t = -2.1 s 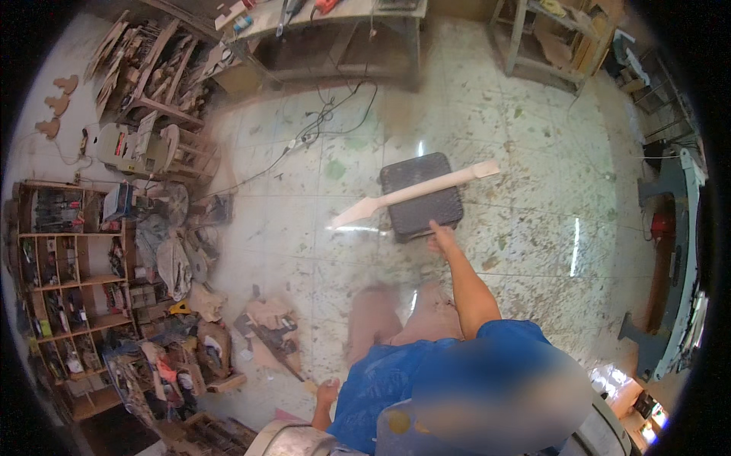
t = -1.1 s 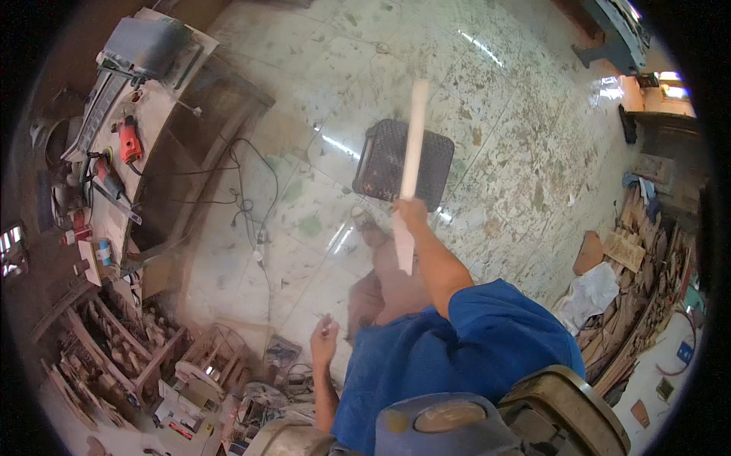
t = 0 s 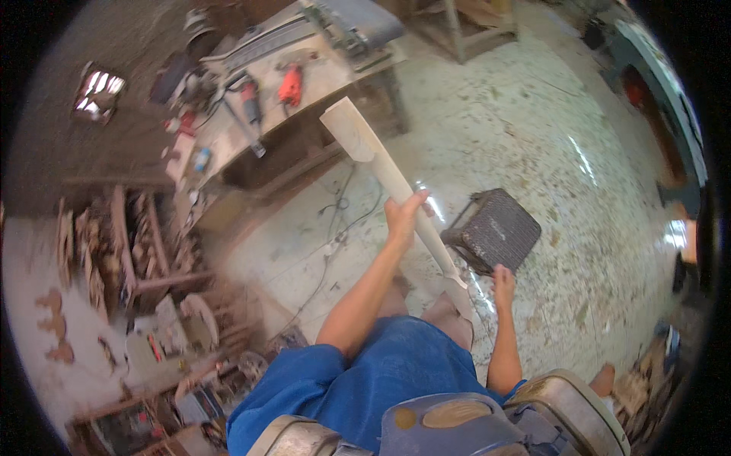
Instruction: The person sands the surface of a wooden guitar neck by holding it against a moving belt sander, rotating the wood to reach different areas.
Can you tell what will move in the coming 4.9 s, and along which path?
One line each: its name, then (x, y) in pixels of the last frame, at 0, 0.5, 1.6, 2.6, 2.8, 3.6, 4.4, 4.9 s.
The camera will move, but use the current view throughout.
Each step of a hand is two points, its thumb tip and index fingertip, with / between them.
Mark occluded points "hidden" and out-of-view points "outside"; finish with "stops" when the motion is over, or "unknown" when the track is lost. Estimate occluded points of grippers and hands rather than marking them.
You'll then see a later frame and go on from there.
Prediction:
wooden guitar neck: (404, 201) (354, 211) (316, 231) (279, 317) (278, 319) (274, 299) (303, 189) (327, 147)
dark plastic stool: (496, 233) (493, 234) (441, 218) (465, 211) (465, 211) (465, 211) (465, 211) hidden
left hand: (425, 191)/(417, 193) (371, 198)/(362, 206) (329, 246)/(324, 242) (286, 311)/(286, 313) (283, 312)/(283, 314) (283, 302)/(283, 301) (310, 199)/(307, 193) (341, 143)/(331, 137)
right hand: (497, 269)/(496, 270) (511, 251)/(516, 255) (443, 249)/(440, 256) (441, 275)/(447, 274) (386, 247)/(392, 244) (391, 252)/(403, 248) (466, 301)/(471, 308) (486, 151)/(490, 160)

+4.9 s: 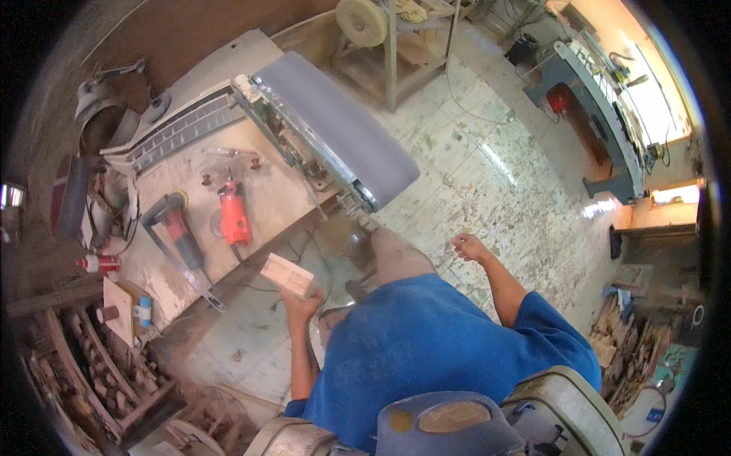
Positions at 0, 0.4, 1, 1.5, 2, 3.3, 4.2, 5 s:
wooden guitar neck: (299, 296) (284, 295) (333, 274) (411, 252) (430, 215) (413, 203) stops
left hand: (315, 289)/(302, 285) (317, 283)/(304, 279) (364, 261)/(352, 257) (419, 259)/(414, 240) (435, 232)/(427, 214) (412, 215)/(408, 205) (411, 212)/(410, 202) (413, 217)/(415, 205)
right hand: (449, 243)/(451, 247) (424, 299)/(435, 286) (426, 288)/(425, 282) (463, 212)/(456, 207) (518, 243)/(504, 192) (464, 183)/(468, 146) (460, 178)/(469, 142) (451, 168)/(463, 136)

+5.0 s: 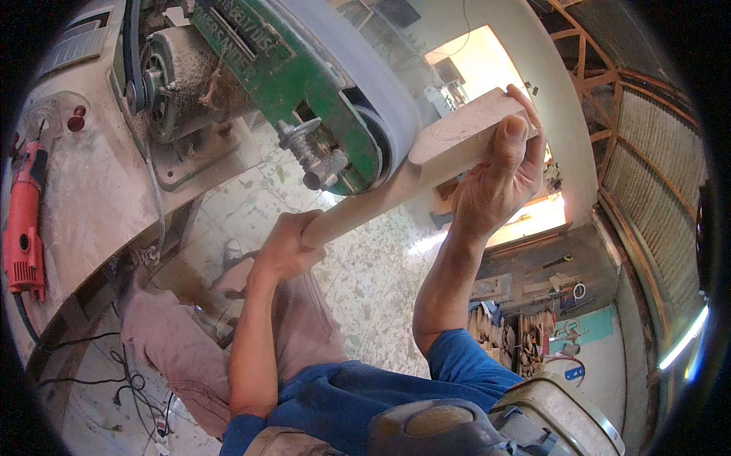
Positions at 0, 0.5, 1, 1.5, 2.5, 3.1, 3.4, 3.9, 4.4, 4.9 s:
wooden guitar neck: (356, 210) (364, 206) (373, 209) (371, 217) (376, 220) (455, 212) (516, 225) (507, 262) (532, 200) (516, 124)
left hand: (321, 249)/(321, 231) (322, 255)/(333, 241) (334, 265)/(354, 255) (332, 271)/(355, 260) (331, 272)/(356, 263) (415, 260)/(408, 217) (439, 246)/(471, 200) (414, 253)/(440, 215) (413, 263)/(397, 230) (413, 243)/(384, 203)
right hand: (519, 125)/(509, 93) (524, 122)/(507, 86) (500, 106)/(495, 82) (489, 102)/(488, 82) (489, 108)/(486, 84) (501, 196)/(476, 165) (554, 197)/(525, 176) (480, 283)/(475, 269) (603, 236)/(602, 225) (569, 108)/(536, 69)

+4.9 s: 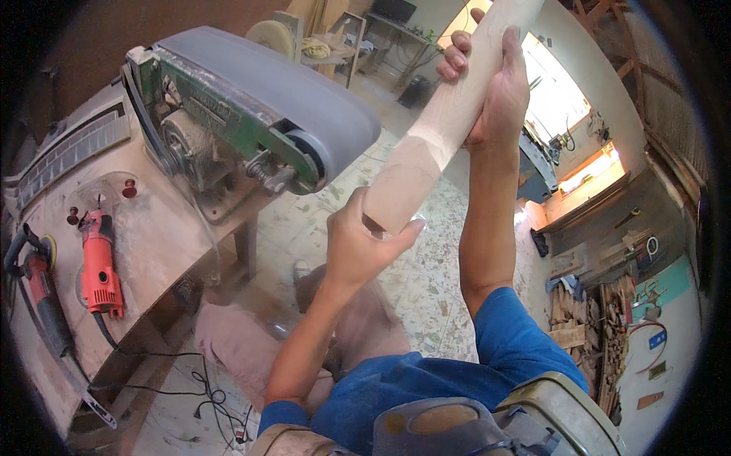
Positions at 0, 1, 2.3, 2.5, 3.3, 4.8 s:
wooden guitar neck: (471, 80) (430, 67) (418, 61) (417, 60) (405, 65) (390, 76)
left hand: (418, 223)/(387, 193) (408, 219)/(386, 193) (398, 224)/(397, 211) (398, 224)/(398, 214) (396, 223)/(396, 224) (388, 228)/(413, 219)
right hand: (517, 38)/(471, 18) outside outside outside/(414, 3) outside/(407, 6) outside

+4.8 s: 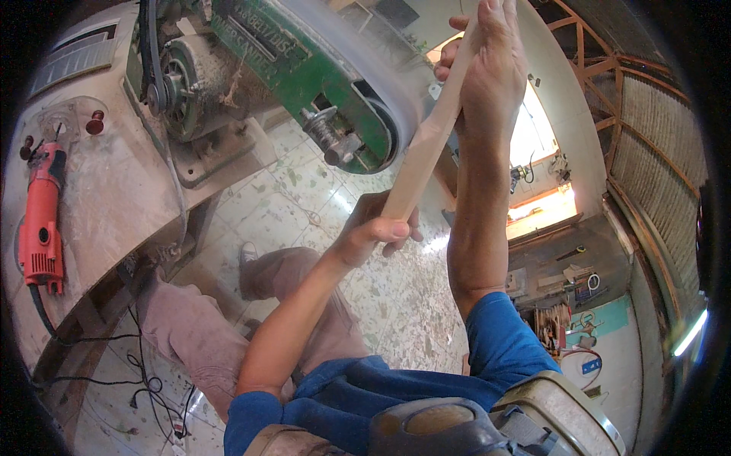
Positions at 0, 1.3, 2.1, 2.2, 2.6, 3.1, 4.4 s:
wooden guitar neck: (457, 80) (440, 92) (437, 87) (437, 87) (434, 102) (430, 124) (520, 110)
left hand: (402, 228)/(415, 222) (398, 231)/(424, 233) (393, 232)/(434, 233) (390, 232)/(435, 231) (380, 229)/(432, 237) (370, 210)/(430, 241) (448, 241)/(418, 210)
right hand: (491, 6)/(471, 1) outside (450, 6)/outside (455, 5)/outside (454, 6)/outside (458, 16)/(468, 1) (576, 89)/(538, 56)

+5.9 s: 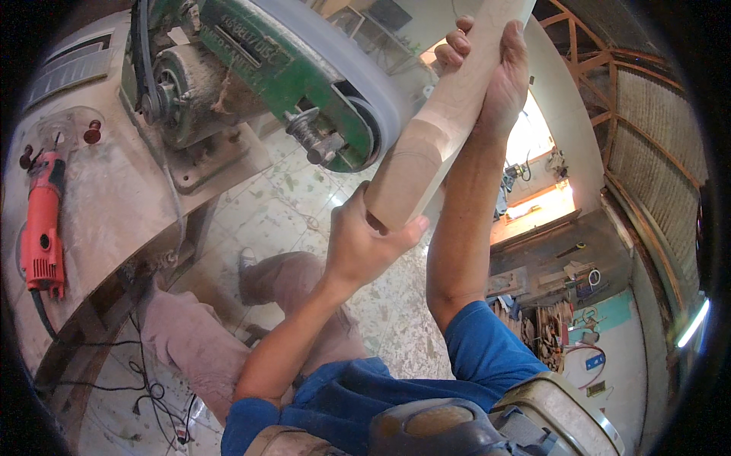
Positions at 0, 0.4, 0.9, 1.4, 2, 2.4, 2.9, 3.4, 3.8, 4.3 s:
wooden guitar neck: (468, 82) (463, 76) (459, 77) (455, 77) (448, 78) (443, 76) (435, 77) (430, 80) (425, 81) (423, 84)
left hand: (422, 221)/(396, 190) (422, 221)/(400, 193) (423, 229)/(405, 199) (418, 231)/(408, 199) (416, 232)/(408, 205) (414, 234)/(405, 212) (411, 235)/(409, 214) (405, 233)/(413, 213) (402, 232)/(417, 213) (397, 231)/(415, 220)
right hand: (523, 33)/(482, 13) (520, 28)/(479, 15) (514, 20)/(472, 12) (507, 13)/(473, 3) (495, 6)/outside (487, 0)/outside outside outside outside outside

